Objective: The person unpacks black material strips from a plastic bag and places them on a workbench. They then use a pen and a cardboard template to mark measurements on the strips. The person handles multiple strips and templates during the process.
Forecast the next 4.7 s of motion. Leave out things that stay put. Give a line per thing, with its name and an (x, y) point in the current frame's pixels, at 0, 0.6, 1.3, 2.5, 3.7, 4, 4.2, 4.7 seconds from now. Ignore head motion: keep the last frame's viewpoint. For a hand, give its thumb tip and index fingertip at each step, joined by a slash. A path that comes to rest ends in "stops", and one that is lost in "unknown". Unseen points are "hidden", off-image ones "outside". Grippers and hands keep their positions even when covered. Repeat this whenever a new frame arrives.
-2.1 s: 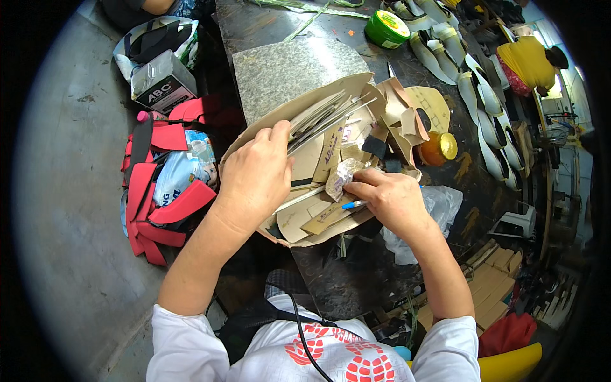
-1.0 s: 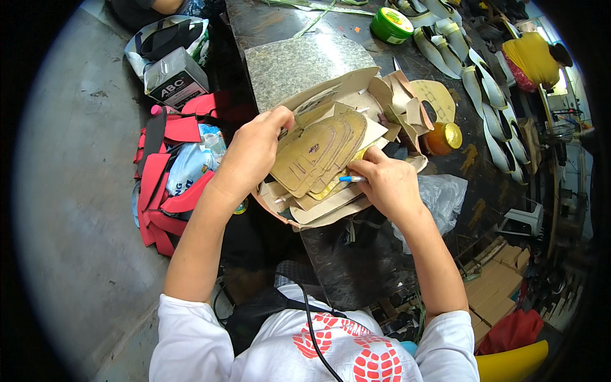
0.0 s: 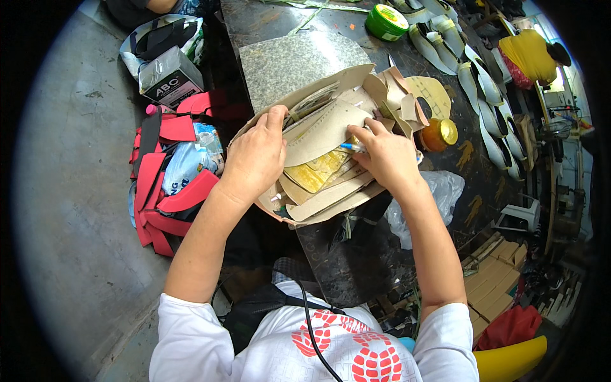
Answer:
blue-capped ballpoint pen: (365, 150) (381, 137) (356, 151) (371, 183) (385, 160) (394, 200) (409, 220) (384, 265)
tied bundle of cardboard templates: (310, 107) (318, 129) (317, 118) (317, 112) (324, 152) (337, 169) (348, 173) (326, 175)
stack of tan rounded templates: (322, 134) (332, 151) (324, 120) (324, 107) (306, 132) stops
left hand: (283, 142)/(278, 114) (305, 172)/(306, 119) (305, 155)/(294, 106) (285, 146)/(288, 106) (283, 154)/(290, 129) (296, 164)/(300, 156) (292, 157)/(283, 128) (350, 183)/(323, 136)
right hand: (360, 152)/(354, 131) (365, 139)/(366, 129) (352, 154)/(351, 134) (363, 185)/(361, 175) (364, 161)/(372, 148) (378, 191)/(376, 175) (385, 204)/(387, 189) (351, 265)/(355, 253)

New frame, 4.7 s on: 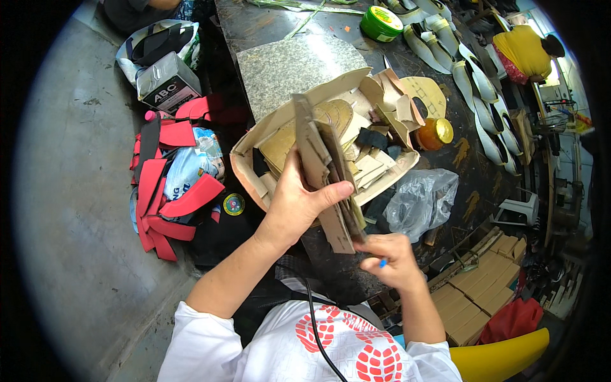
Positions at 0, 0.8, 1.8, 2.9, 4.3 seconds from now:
blue-capped ballpoint pen: (385, 263) (388, 169) (406, 170) (411, 173) (386, 209)
tied bundle of cardboard templates: (327, 177) (346, 176) (351, 191) (351, 194) (335, 196)
left hand: (350, 184)/(322, 139) (357, 178)/(326, 129) (342, 171)/(336, 130) (333, 176)/(320, 161) (324, 207)/(291, 172)
right hand: (353, 263)/(356, 252) (363, 165)/(372, 148) (372, 165)/(388, 155) (375, 175)/(372, 163) (347, 215)/(359, 166)

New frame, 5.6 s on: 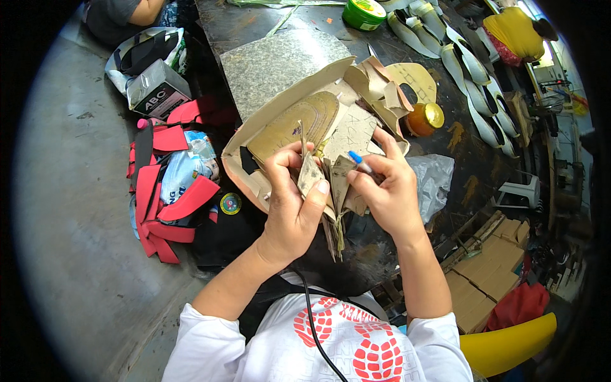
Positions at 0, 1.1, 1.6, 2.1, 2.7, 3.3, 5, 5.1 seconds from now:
blue-capped ballpoint pen: (367, 168) (439, 158) (442, 175) (393, 241) (378, 263) (396, 209) (374, 203) (375, 202)
open cardboard box of templates: (313, 137) (313, 137) (313, 137) (316, 140) (309, 128) (319, 56) (324, 95) (324, 95)
tied bundle of cardboard templates: (332, 191) (349, 190) (342, 188) (324, 142) (303, 71) stops
rectangular cardboard template strip: (342, 181) (391, 155) (395, 163) (379, 197) (370, 238) (364, 254) stops
tied bundle of black strips: hidden hidden hidden (367, 212) (367, 212) (367, 212) (367, 186) (366, 185)
tied bundle of black strips: hidden hidden hidden (359, 218) (359, 218) (359, 218) (366, 235) (364, 236)
left hand: (319, 183)/(301, 151) (352, 181)/(327, 145) (346, 169)/(328, 136) (325, 153)/(322, 119) (290, 185)/(300, 156) (286, 72)/(294, 57) (306, 172)/(313, 157) (303, 168)/(310, 156)
right hand: (349, 175)/(348, 163) (415, 133)/(412, 134) (420, 152)/(421, 148) (382, 220)/(388, 215) (373, 253)/(377, 247) (397, 211)/(397, 192) (362, 199)/(371, 186) (363, 197)/(371, 185)

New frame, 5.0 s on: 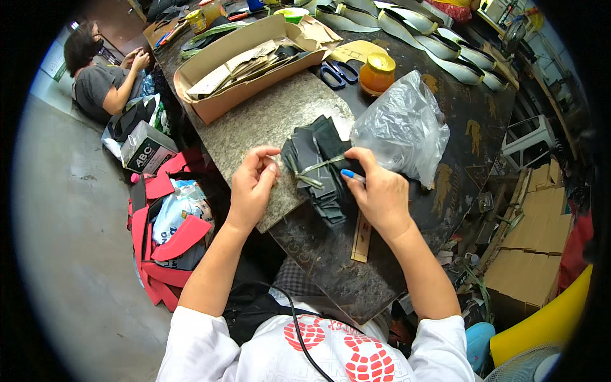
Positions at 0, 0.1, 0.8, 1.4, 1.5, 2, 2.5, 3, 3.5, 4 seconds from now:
blue-capped ballpoint pen: (361, 179) (362, 178) (355, 116) (382, 115) (431, 98) (475, 68) (406, 182) (380, 188) (385, 192) (408, 179)
translucent plastic bag: (402, 129) (402, 129) (403, 124) (396, 133) (396, 133) (436, 103) (425, 96) stops
tied bundle of black strips: (334, 153) (333, 153) (357, 191) (357, 191) (357, 191) (357, 191) (357, 191) (353, 164) (355, 171) (386, 156)
tied bundle of black strips: (313, 177) (311, 179) (282, 226) (282, 226) (282, 226) (282, 226) (282, 226) (304, 207) (325, 201) (345, 185)
left hand: (274, 170)/(276, 151) (269, 166)/(273, 152) (276, 165)/(271, 135) (284, 193)/(282, 162) (283, 193)/(281, 162) (283, 190)/(281, 158) (285, 188)/(281, 157) (322, 218)/(320, 186) (313, 200)/(324, 177) (278, 178)/(274, 158)
right hand: (346, 179)/(348, 159) (345, 176)/(349, 160) (344, 120)/(350, 106) (362, 119)/(374, 103) (393, 109)/(402, 83) (457, 73)/(454, 64) (393, 192)/(397, 144) (362, 189)/(368, 158) (369, 192)/(373, 162) (395, 178)/(402, 150)

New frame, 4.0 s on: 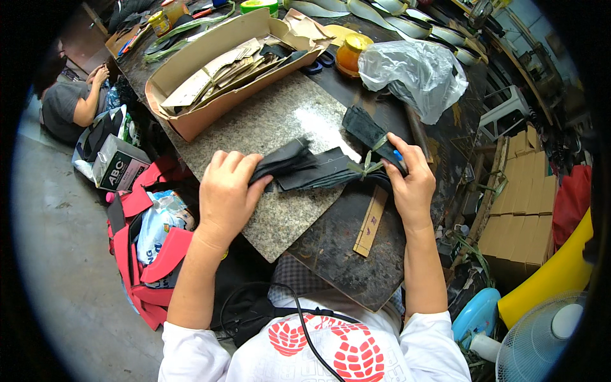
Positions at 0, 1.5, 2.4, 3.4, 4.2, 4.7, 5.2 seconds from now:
blue-capped ballpoint pen: (401, 160) (428, 222) (330, 184) (342, 209) (321, 196) (346, 208) (392, 197)
rectangular cardboard template strip: (370, 222) (410, 209) (291, 182) (298, 194) (287, 195) (291, 200) (290, 193)
loose stack of black strips: (280, 160) (263, 136) stops
left hand: (266, 177)/(258, 155) (279, 197)/(283, 188) (279, 200)/(272, 185) (281, 207)/(272, 191) (268, 185)/(260, 176) (283, 199)/(271, 180) (292, 204)/(279, 174)
right hand: (386, 161)/(392, 132) (423, 224)/(423, 215) (321, 184)/(314, 169) (336, 207)/(317, 185) (320, 197)/(309, 179) (332, 207)/(332, 196) (370, 185)/(360, 178)

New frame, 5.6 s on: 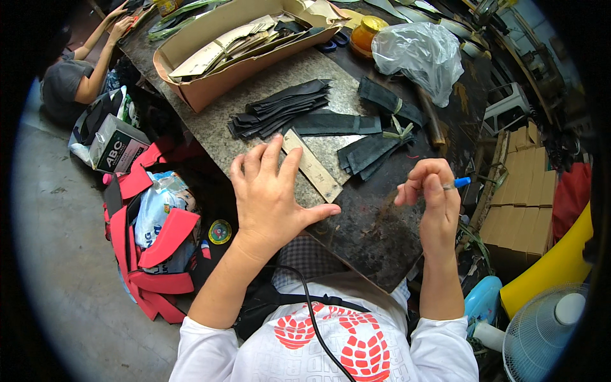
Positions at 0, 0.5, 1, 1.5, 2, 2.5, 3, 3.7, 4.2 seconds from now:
blue-capped ballpoint pen: (434, 189) (409, 171) (347, 176) (354, 184) (343, 174) (397, 156) (383, 163) (378, 147) (362, 189)
rectangular cardboard template strip: (311, 166) (304, 158) (305, 159) (311, 162) (300, 151) (307, 161) (307, 161) (308, 162) hidden
left hand: (324, 202)/(296, 151) (309, 176)/(290, 141) (303, 174)/(288, 137) (308, 182)/(295, 147) (298, 168)/(292, 129) (312, 182)/(303, 151) unknown
right hand: (431, 173)/(406, 176) (387, 179)/(388, 170) (340, 183)/(348, 177) (346, 192)/(351, 182) (339, 186)/(344, 174) (373, 155)/(365, 152) (349, 169)/(356, 160) (342, 160)/(348, 158) (325, 190)/(330, 182)

